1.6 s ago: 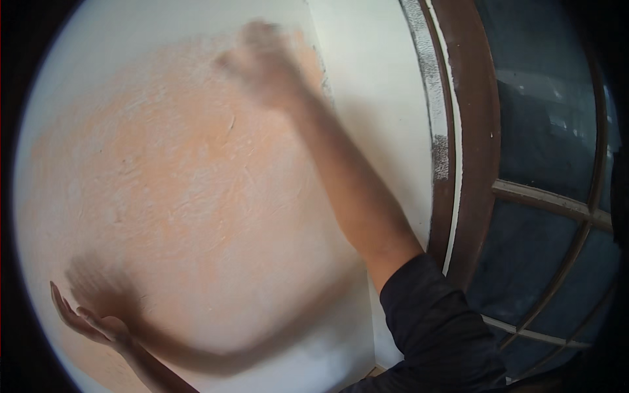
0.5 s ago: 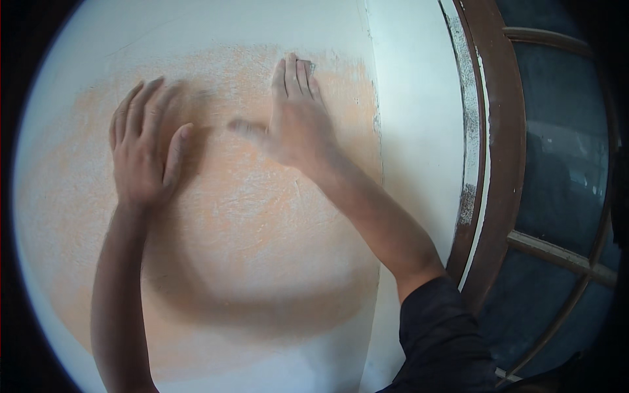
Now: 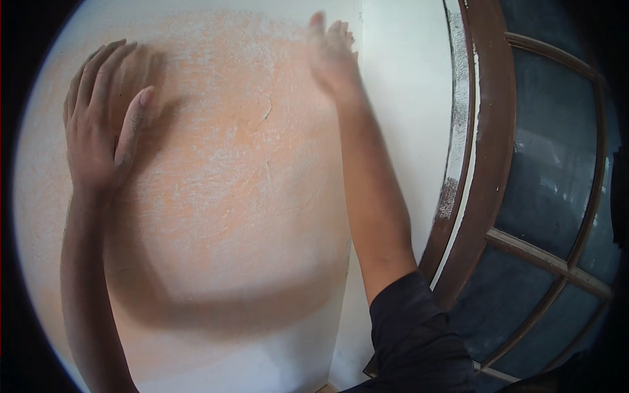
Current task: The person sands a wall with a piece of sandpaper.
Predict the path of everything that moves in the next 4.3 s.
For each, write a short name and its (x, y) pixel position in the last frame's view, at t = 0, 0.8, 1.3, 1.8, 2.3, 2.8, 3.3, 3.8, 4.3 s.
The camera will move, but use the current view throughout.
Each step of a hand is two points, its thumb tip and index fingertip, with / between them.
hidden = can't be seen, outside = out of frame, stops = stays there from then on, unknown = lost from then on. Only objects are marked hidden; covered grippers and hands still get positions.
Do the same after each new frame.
folded piece of sandpaper: (346, 39) (347, 54) (360, 45) (353, 64) (344, 89) (326, 150) (274, 270) (238, 229) (218, 66)
left hand: (141, 89)/(132, 49) (130, 82)/(107, 54) (136, 80)/(115, 52) (129, 75)/(117, 68) (148, 89)/(130, 54) (161, 91)/(142, 49) (184, 91)/(159, 64) (152, 208)/(132, 154) (97, 243)/(75, 208)
right hand: (307, 16)/(344, 23) (294, 54)/(343, 43) (313, 54)/(354, 37) unknown

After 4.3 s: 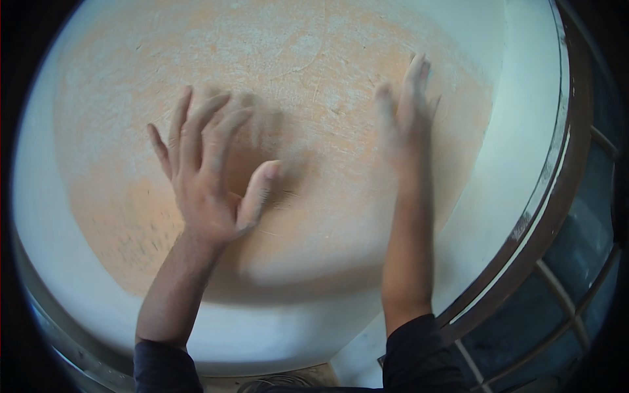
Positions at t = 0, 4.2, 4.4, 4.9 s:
folded piece of sandpaper: (424, 69) (225, 209) (195, 36) (203, 186)
left hand: (269, 160)/(249, 115) (237, 289)/(237, 247) (200, 132)/(215, 76) (205, 275)/(214, 230)
right hand: (371, 88)/(423, 59) (178, 238)/(190, 204) (151, 132)/(172, 65) (173, 229)/(187, 188)

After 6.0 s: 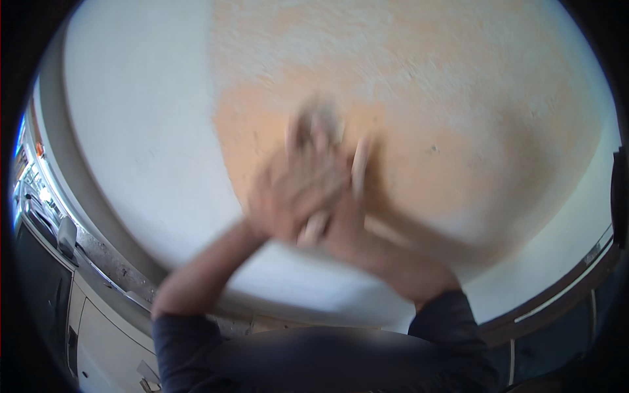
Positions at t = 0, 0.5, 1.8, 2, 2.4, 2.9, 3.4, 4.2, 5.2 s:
folded piece of sandpaper: (323, 118) hidden (321, 64) (292, 82) outside outside outside (462, 32) outside
left hand: (329, 212)/(342, 176) outside (341, 139)/(329, 87) (327, 156)/(293, 94) outside outside (447, 34)/outside (457, 82)/(456, 32) (525, 15)/outside
right hand: (284, 197)/(287, 138) (207, 104)/(206, 60) (334, 116)/(415, 58) (349, 169)/(415, 89) (431, 110)/(487, 65) (459, 171)/(495, 139) (450, 188)/(485, 142) (474, 180)/(514, 150) (540, 232)/(557, 186)

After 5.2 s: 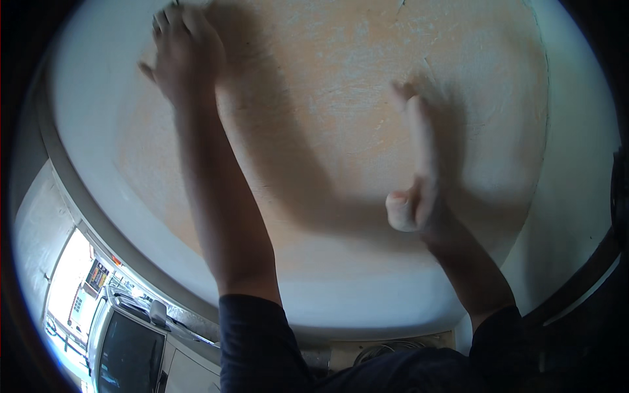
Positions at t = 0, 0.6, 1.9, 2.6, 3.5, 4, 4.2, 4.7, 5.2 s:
folded piece of sandpaper: (173, 10) hidden (419, 60) (418, 103) (362, 306) (330, 307) (323, 302) (320, 301) (387, 301)
left hand: (197, 15)/(178, 4) (321, 38)/outside (451, 152)/(441, 81) (406, 128)/(421, 119) (349, 308)/(351, 297) (326, 316)/(328, 298) (320, 311)/(321, 296) (318, 305)/(316, 296) (382, 310)/(377, 296)
right hand: (401, 208)/(409, 93) (456, 123)/(499, 61) (462, 109)/(474, 68) (470, 114)/(484, 75) (364, 316)/(375, 294) (335, 316)/(343, 301) (328, 312)/(329, 300) (322, 315)/(318, 305) (396, 309)/(403, 307)

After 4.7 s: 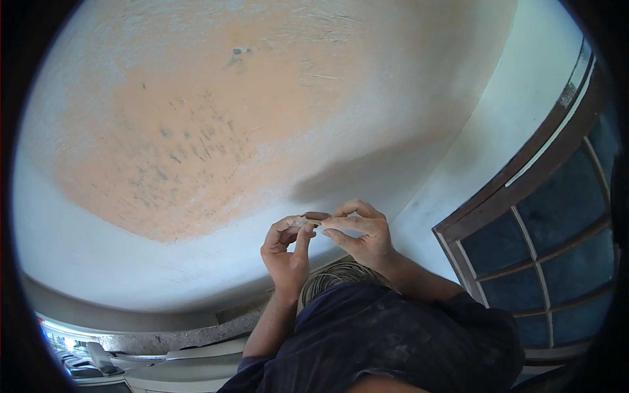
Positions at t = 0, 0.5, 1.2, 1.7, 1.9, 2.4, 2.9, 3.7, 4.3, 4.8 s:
folded piece of sandpaper: (313, 218) (386, 191) (406, 202) (407, 208) (408, 207) (387, 227) (379, 239) (396, 216) (411, 205) (413, 222)
left hand: (307, 227)/(299, 217) (383, 202)/(370, 190) (398, 215)/(394, 206) (400, 223)/(396, 204) (397, 220)/(397, 201) (379, 237)/(372, 212) (371, 245)/(367, 238) (394, 212)/(387, 212) (410, 206)/(403, 208) (413, 224)/(410, 225)
right hand: (326, 233)/(324, 219) (399, 195)/(403, 192) (416, 200)/(417, 195) (416, 204)/(418, 199) (416, 204)/(419, 199) (398, 231)/(400, 219) (391, 241)/(400, 207) (451, 211)/(455, 141) (488, 193)/(487, 131) (492, 201)/(486, 142)

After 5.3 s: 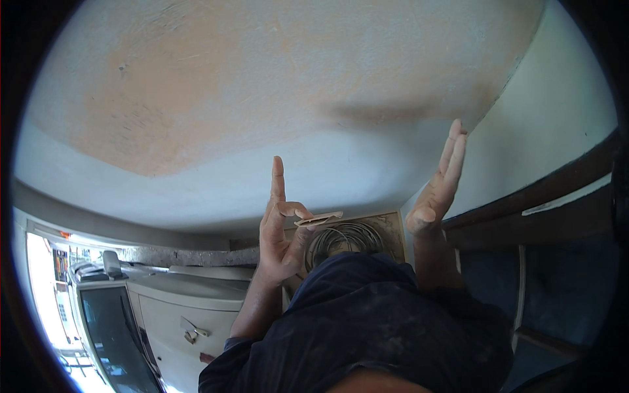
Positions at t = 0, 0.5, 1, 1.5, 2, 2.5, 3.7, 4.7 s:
folded piece of sandpaper: (318, 219) (275, 220) (274, 213) (274, 199) (334, 132) outside hidden outside
left hand: (315, 223)/(308, 220) (267, 218)/(265, 216) (272, 215)/(266, 211) (272, 204)/(266, 199) (292, 199)/(278, 187) (317, 129)/(316, 117) outside (132, 116)/(112, 103)
right hand: (428, 228)/(464, 134) (342, 235)/(393, 152) (347, 241)/(403, 191) (347, 194)/(394, 148) (345, 145)/(337, 127) (441, 4)/outside unknown

